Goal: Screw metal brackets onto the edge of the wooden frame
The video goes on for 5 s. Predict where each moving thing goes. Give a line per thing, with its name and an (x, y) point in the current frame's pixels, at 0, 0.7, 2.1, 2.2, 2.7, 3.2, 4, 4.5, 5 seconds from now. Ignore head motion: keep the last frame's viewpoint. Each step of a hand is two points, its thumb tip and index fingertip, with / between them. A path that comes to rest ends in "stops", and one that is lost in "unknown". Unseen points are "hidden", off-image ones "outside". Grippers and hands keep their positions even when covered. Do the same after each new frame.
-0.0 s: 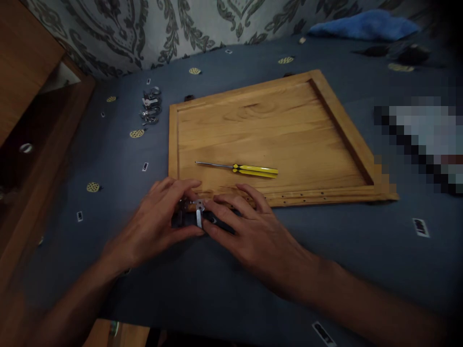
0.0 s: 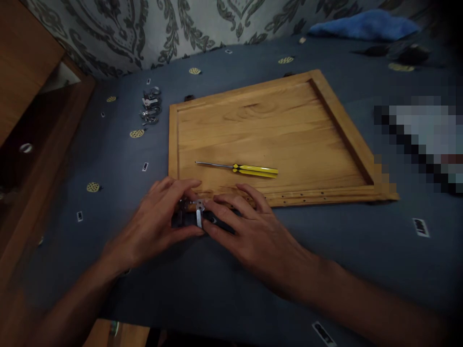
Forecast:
left hand: (201, 226)/(204, 185) (202, 227)/(202, 183) (210, 233)/(198, 205) (210, 234)/(199, 204) (212, 230)/(203, 200) stops
right hand: (211, 227)/(202, 222) (237, 196)/(223, 192) (167, 137)/(164, 138) (175, 136)/(172, 136) (154, 135)/(153, 124) unknown

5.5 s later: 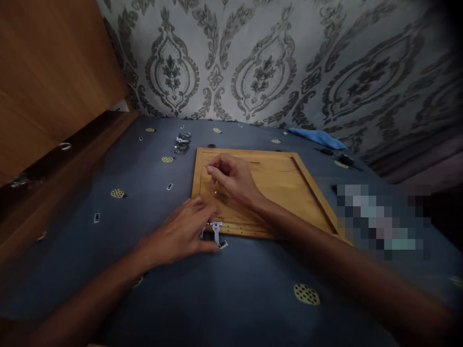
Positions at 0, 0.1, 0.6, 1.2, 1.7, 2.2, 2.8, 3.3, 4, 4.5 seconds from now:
small metal screw: (208, 168) (222, 185) (227, 198) (233, 213) (233, 213) (221, 217) (224, 212) hidden hidden hidden
right hand: (204, 167)/(205, 172) (219, 183)/(221, 189) (237, 209)/(234, 213) (252, 198)/(250, 201) (238, 210)/(235, 215) (226, 218)/(221, 222) (227, 211)/(225, 214) (226, 212)/(224, 218) (234, 213)/(230, 220) (231, 214)/(228, 209)

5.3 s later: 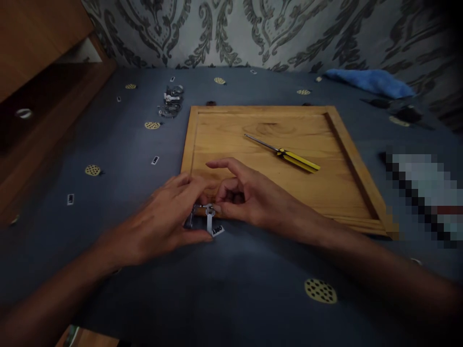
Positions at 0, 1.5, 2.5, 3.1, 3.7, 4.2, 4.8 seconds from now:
left hand: (213, 233)/(218, 202) (209, 232)/(216, 195) (212, 232)/(217, 194) (213, 235)/(215, 200) (211, 232)/(216, 198) (211, 234)/(216, 197) (212, 232)/(205, 213)
right hand: (207, 208)/(201, 170) (214, 200)/(210, 181) (213, 206)/(205, 207) (213, 207)/(204, 207) (247, 189)/(240, 190) (292, 166)/(289, 156) (288, 167)/(284, 154)

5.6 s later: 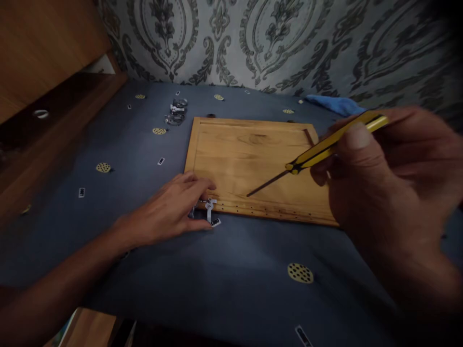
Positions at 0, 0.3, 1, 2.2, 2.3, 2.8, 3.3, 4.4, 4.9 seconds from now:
yellow and black screwdriver: (307, 159) (287, 161) (236, 165) (224, 164) (220, 165) (227, 160) (225, 164) (231, 165) (232, 168)

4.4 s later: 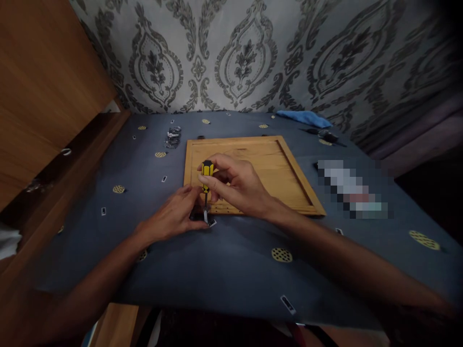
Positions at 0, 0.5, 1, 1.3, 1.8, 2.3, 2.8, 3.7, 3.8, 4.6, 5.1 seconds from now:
right hand: (191, 182)/(211, 180) (191, 182)/(211, 181) (191, 183)/(204, 183) (194, 184)/(203, 186) (196, 180)/(210, 182) (194, 178)/(214, 179) (195, 178)/(214, 177) (191, 183)/(212, 181) (191, 184)/(213, 181) (198, 173)/(221, 177) (194, 177)/(216, 181)

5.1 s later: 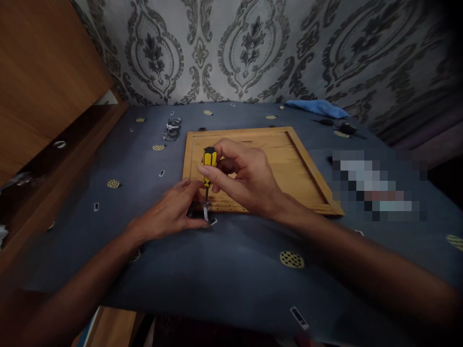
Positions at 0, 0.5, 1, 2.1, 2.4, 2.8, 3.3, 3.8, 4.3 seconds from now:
right hand: (189, 168)/(216, 174) (188, 175)/(205, 168) (189, 180)/(208, 176) (193, 174)/(213, 180) (193, 176)/(211, 181) (193, 177)/(207, 174) (192, 181)/(206, 175) (192, 177)/(211, 179) (191, 175)/(213, 178)

